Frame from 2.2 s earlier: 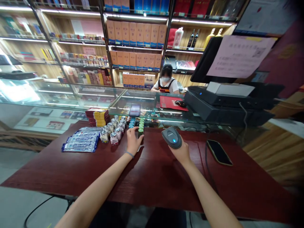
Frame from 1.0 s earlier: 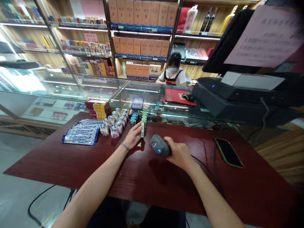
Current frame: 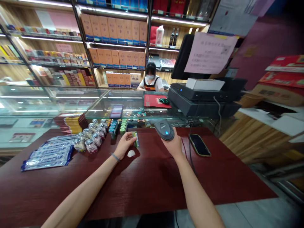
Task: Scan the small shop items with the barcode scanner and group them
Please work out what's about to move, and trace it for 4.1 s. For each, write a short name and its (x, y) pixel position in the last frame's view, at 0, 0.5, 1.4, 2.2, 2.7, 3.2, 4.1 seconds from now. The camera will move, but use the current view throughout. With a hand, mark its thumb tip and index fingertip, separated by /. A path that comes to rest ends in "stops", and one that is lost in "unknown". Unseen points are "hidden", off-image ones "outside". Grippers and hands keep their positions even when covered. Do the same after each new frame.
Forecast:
gray handheld barcode scanner: (164, 130) (188, 124) (192, 125) (164, 130) (148, 141) (148, 142) (140, 152)
small green gum pack: (135, 139) (162, 128) (168, 123) hidden hidden hidden hidden
left hand: (138, 137)/(135, 134) (164, 130)/(161, 128) (169, 125)/(167, 123) (132, 135)/(131, 131) (125, 138)/(122, 127) (125, 136)/(123, 132) (123, 132)/(126, 128)
right hand: (162, 136)/(166, 130) (182, 128)/(187, 125) (184, 128)/(190, 126) (162, 135)/(165, 130) (149, 146)/(150, 140) (149, 148)/(150, 140) (146, 157)/(144, 149)

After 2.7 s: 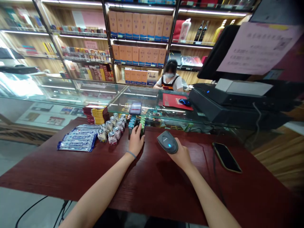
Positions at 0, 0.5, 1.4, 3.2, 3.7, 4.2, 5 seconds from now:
gray handheld barcode scanner: (168, 142) (168, 143) (159, 153) (226, 135) (209, 134) (193, 133) (170, 140)
small green gum pack: (142, 129) (142, 131) (144, 133) (187, 128) (186, 128) (187, 129) (190, 129)
left hand: (143, 135)/(142, 124) (143, 134)/(142, 129) (142, 129)/(145, 126) (191, 130)/(189, 128) (190, 132)/(186, 125) (155, 132)/(153, 127) (143, 135)/(143, 123)
right hand: (168, 148)/(170, 142) (168, 150)/(170, 142) (165, 159)/(163, 151) (215, 137)/(222, 134) unknown

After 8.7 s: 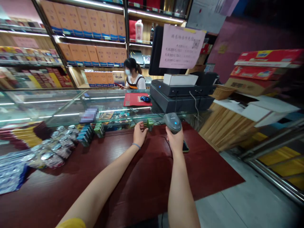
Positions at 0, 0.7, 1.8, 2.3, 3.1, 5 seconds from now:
gray handheld barcode scanner: (173, 122) (137, 131) (129, 138) hidden hidden hidden
small green gum pack: (98, 131) (98, 131) (98, 134) (99, 141) (99, 141) (151, 126)
left hand: (147, 129)/(143, 123) (99, 137)/(95, 131) (99, 136)/(99, 130) (95, 138)/(98, 132) (95, 139)/(98, 133) (153, 129)/(150, 125)
right hand: (167, 127)/(171, 124) (133, 138)/(138, 130) (128, 146)/(130, 138) unknown

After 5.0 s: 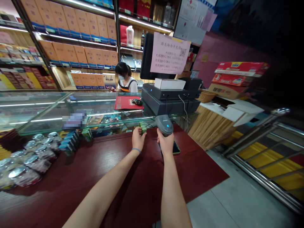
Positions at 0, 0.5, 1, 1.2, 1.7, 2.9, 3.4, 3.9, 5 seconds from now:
gray handheld barcode scanner: hidden hidden hidden (123, 140) (124, 141) hidden (109, 160) (118, 147) (160, 124)
small green gum pack: (87, 136) (87, 136) (87, 136) (87, 136) (89, 136) (90, 145) (91, 146) (90, 145) (124, 136)
left hand: (145, 133)/(142, 129) (137, 137)/(132, 130) (90, 144)/(83, 139) (88, 145)/(81, 138) (92, 140)/(87, 132) (85, 144)/(87, 137) (85, 144)/(87, 136) (84, 144)/(87, 135) (125, 139)/(120, 133)

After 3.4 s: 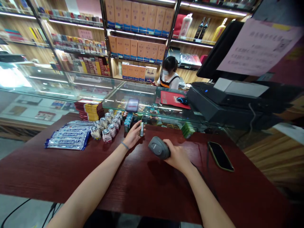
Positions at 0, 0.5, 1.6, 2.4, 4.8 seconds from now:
gray handheld barcode scanner: (159, 148) (169, 139) (226, 132) (234, 134) (184, 133)
small green gum pack: (142, 129) (142, 128) (173, 131) (190, 135) hidden
left hand: (142, 127)/(142, 121) (141, 126)/(141, 120) (177, 134)/(172, 127) (192, 140)/(191, 135) (142, 123)/(139, 118)
right hand: (165, 155)/(163, 144) (169, 146)/(171, 138) (216, 134)/(218, 138) (221, 135)/(224, 140) (177, 138)/(182, 137)

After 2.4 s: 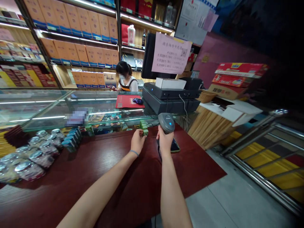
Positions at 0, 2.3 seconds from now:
gray handheld barcode scanner: (166, 122) (131, 133)
left hand: (146, 136)/(144, 132) (92, 136)/(86, 131)
right hand: (159, 125)/(162, 129) (125, 141)/(131, 138)

